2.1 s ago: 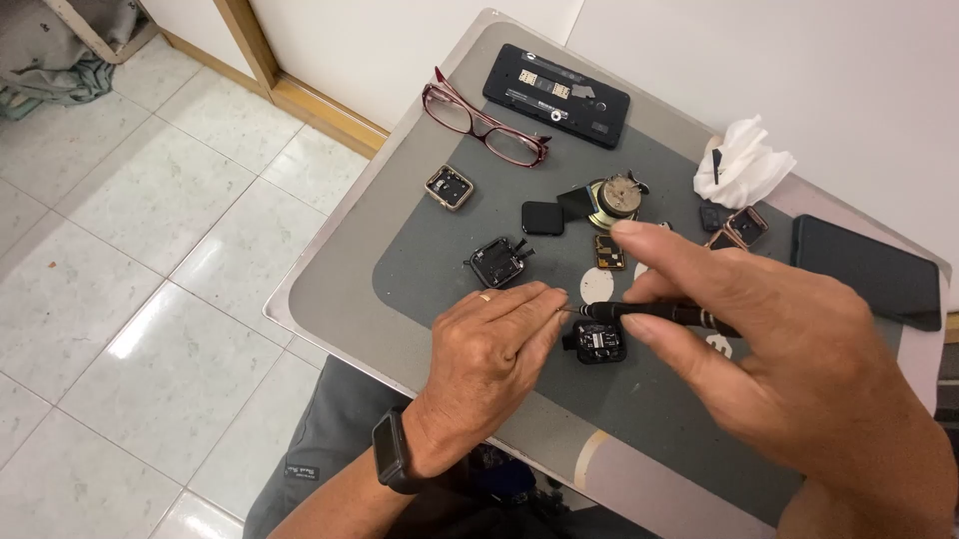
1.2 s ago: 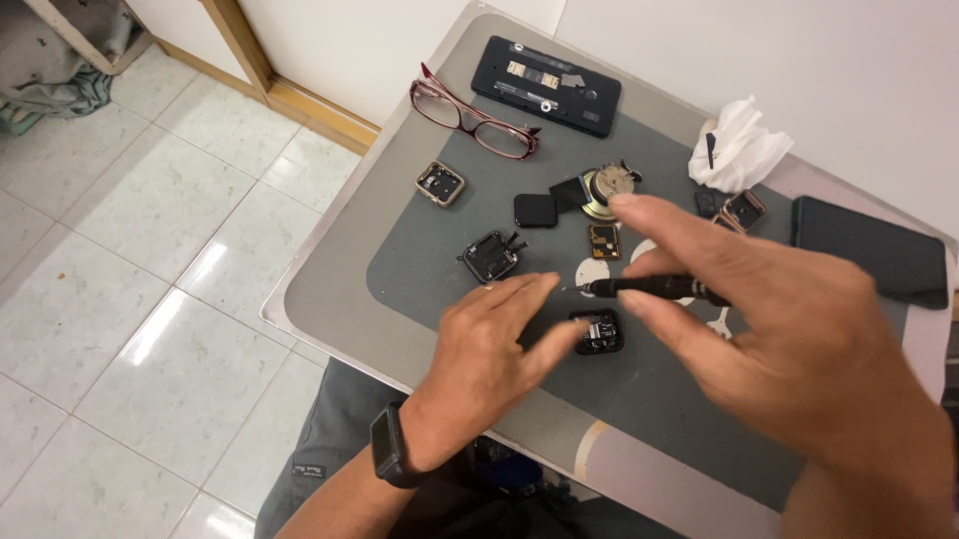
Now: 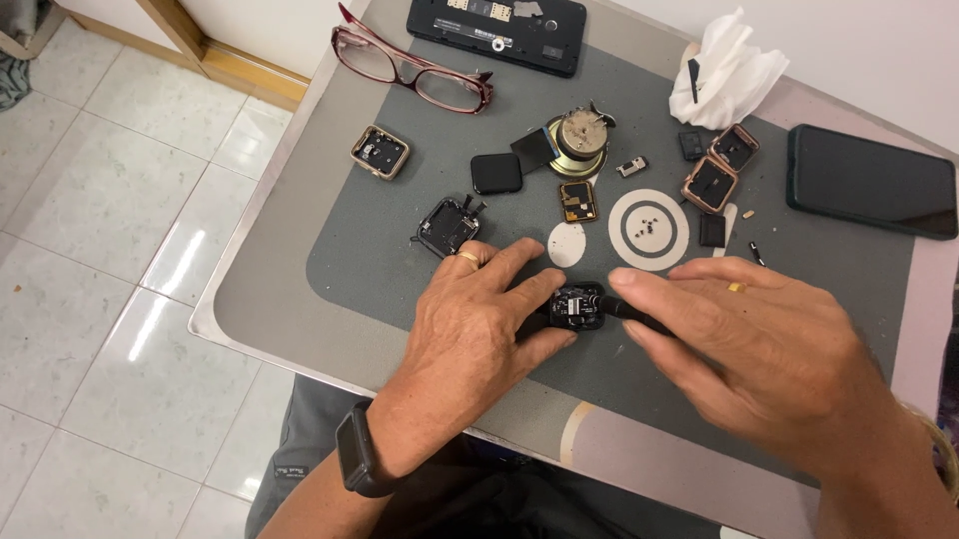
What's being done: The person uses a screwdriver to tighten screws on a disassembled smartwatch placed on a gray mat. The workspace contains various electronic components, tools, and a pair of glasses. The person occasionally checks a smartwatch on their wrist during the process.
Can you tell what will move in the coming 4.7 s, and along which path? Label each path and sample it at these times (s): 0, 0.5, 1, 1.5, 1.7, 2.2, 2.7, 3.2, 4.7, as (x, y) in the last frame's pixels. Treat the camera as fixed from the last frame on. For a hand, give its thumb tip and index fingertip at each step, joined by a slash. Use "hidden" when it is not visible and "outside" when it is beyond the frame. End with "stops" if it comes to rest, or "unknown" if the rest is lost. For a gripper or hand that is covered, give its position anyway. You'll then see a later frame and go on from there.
black precision screwdriver: (641, 316) (630, 315) (600, 301) (611, 296) (600, 296) hidden hidden hidden hidden
left hand: (572, 341)/(560, 276) (571, 340)/(557, 278) (571, 336)/(554, 281) (572, 338)/(556, 279) (576, 338)/(560, 279) (574, 336)/(569, 269) (573, 335)/(557, 298) (575, 333)/(545, 310) (592, 331)/(559, 299)
right hand: (632, 323)/(625, 283) (626, 326)/(617, 287) (585, 310)/(581, 275) (619, 302)/(571, 253) (585, 300)/(570, 254) (591, 289)/(568, 267) (617, 314)/(542, 281) (623, 312)/(546, 280) (598, 290)/(560, 282)

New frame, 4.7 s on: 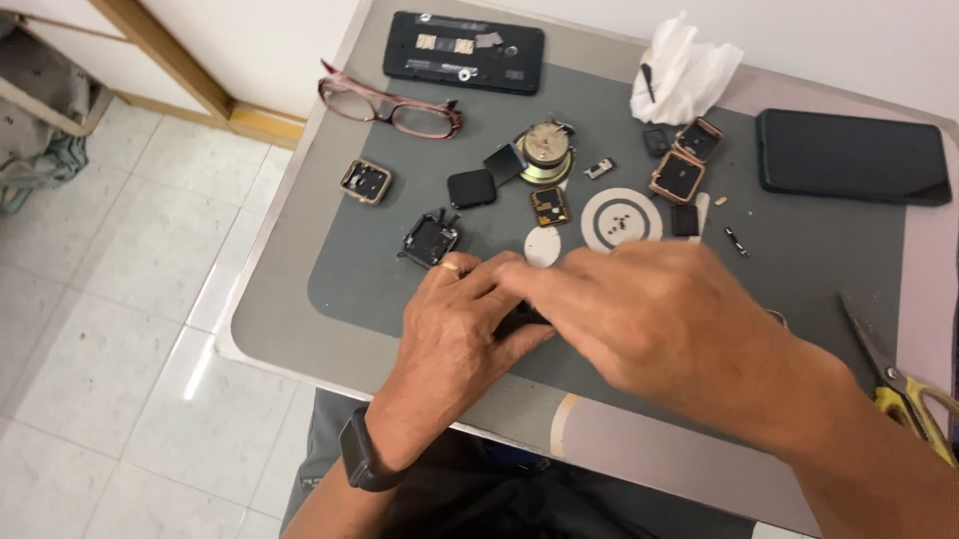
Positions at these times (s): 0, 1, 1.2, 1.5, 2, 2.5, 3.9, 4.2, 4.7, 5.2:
left hand: (561, 321)/(530, 294) (551, 322)/(526, 299) (557, 323)/(535, 284) (551, 324)/(537, 270) (552, 326)/(522, 287) (552, 330)/(532, 274) (511, 333)/(502, 300) (514, 333)/(506, 307) (526, 316)/(532, 283) (521, 310)/(534, 293)
right hand: (543, 278)/(508, 275) (574, 289)/(508, 262) (534, 273)/(510, 245) (538, 293)/(515, 252) (553, 275)/(510, 240) (544, 280)/(521, 266) (595, 287)/(507, 276) (574, 296)/(502, 280) (548, 271)/(530, 267) (573, 314)/(504, 323)

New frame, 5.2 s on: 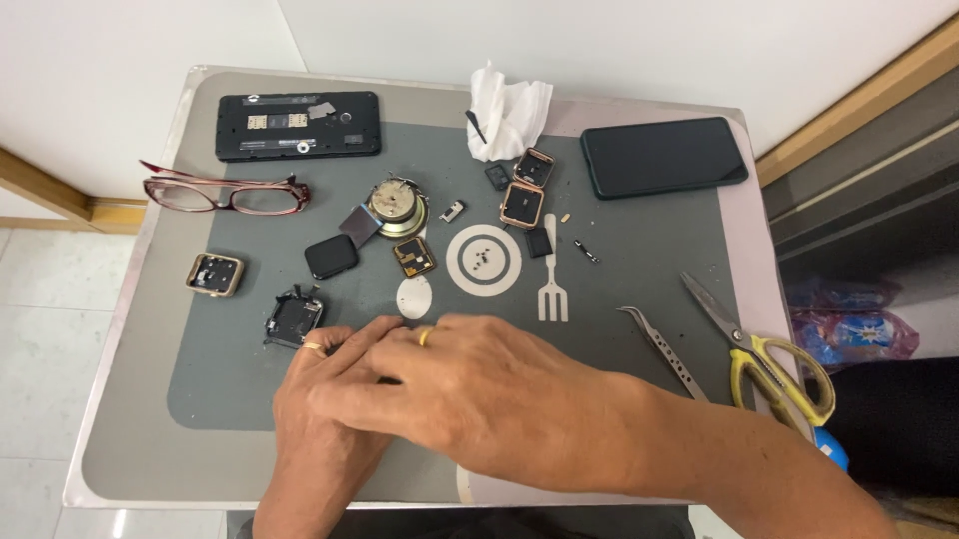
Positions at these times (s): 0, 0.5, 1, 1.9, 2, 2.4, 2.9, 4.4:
left hand: (401, 365)/(411, 345) (431, 375)/(393, 363) (429, 378)/(391, 359) (426, 371)/(401, 337) (425, 373)/(401, 338) (435, 373)/(398, 365) (414, 368)/(398, 347) (426, 387)/(391, 352)
right hand: (418, 371)/(342, 401) (373, 343)/(352, 336) (397, 360)/(326, 349) (478, 376)/(384, 370) (432, 369)/(458, 413) (407, 345)/(349, 352) (419, 373)/(350, 397) (421, 373)/(340, 321)

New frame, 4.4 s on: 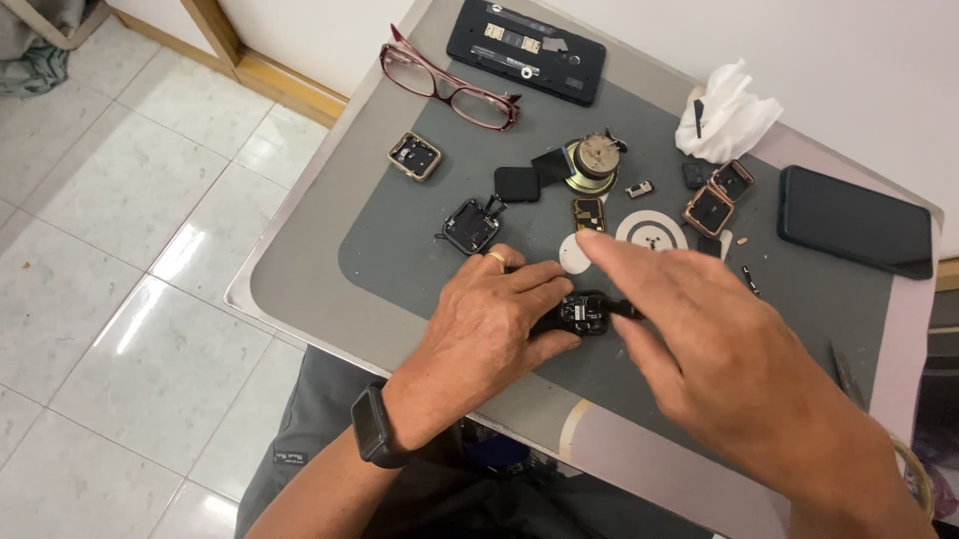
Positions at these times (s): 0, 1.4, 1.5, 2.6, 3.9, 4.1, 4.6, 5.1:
right hand: (619, 323)/(581, 243) (623, 315)/(603, 304) (636, 316)/(633, 337) (619, 323)/(558, 272) (622, 337)/(561, 304) (591, 296)/(580, 266) (598, 322)/(557, 288) (604, 302)/(573, 250)

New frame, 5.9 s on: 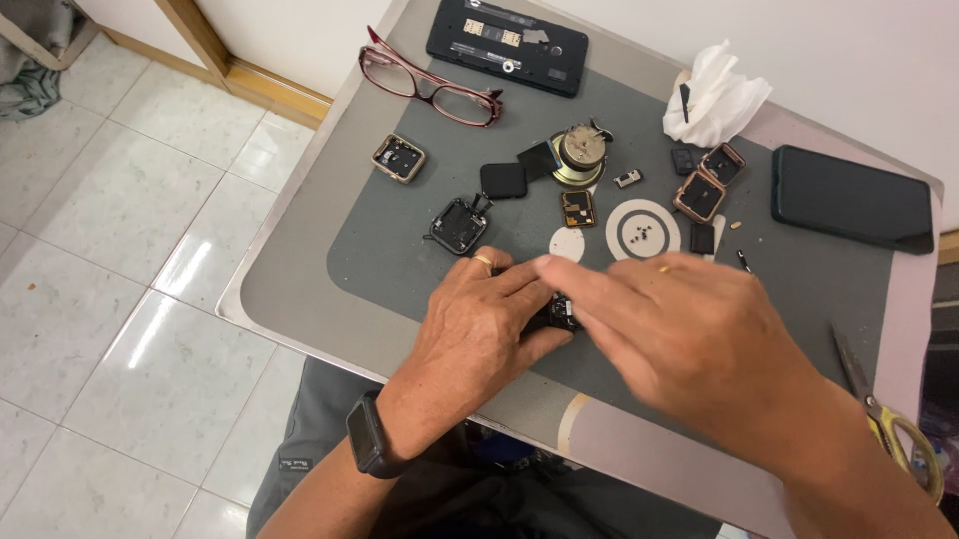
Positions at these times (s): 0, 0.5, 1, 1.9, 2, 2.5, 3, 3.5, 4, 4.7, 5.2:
left hand: (570, 334)/(543, 305) (570, 337)/(554, 285) (572, 337)/(549, 301) (570, 338)/(551, 295) (571, 337)/(552, 299) (571, 340)/(562, 276) (574, 334)/(556, 294) (573, 338)/(555, 290) (556, 328)/(547, 309) unknown
right hand: (579, 300)/(551, 266) (587, 293)/(557, 247) (585, 311)/(547, 277) (609, 319)/(547, 268) (596, 313)/(551, 277) (593, 297)/(559, 257) (574, 299)/(560, 266) (606, 292)/(552, 256) (588, 314)/(545, 283) (635, 302)/(644, 303) (635, 310)/(566, 252)

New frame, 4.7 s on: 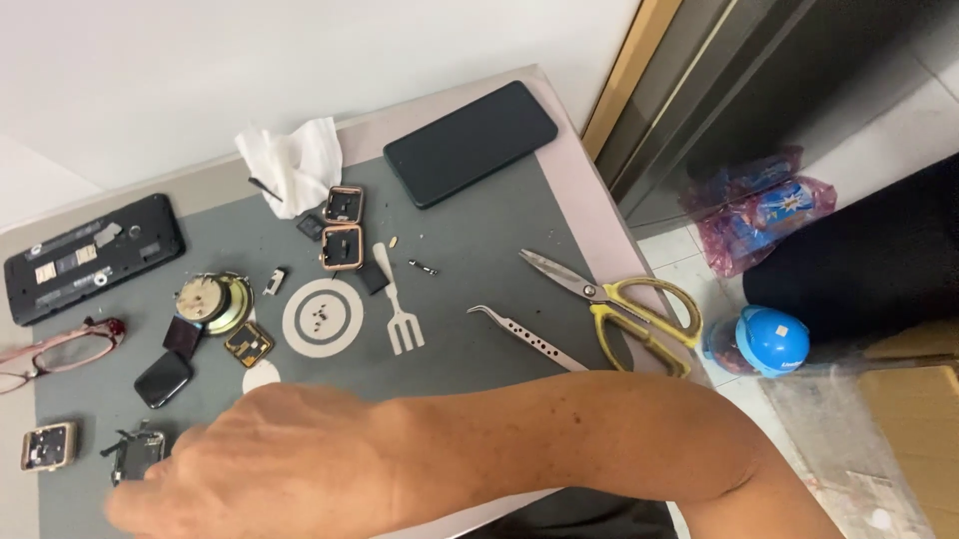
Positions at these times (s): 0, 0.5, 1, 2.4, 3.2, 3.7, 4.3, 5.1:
right hand: (179, 527)/(199, 512) (193, 527)/outside (165, 512)/(103, 529) (177, 529)/outside (181, 530)/(108, 535) outside outside outside

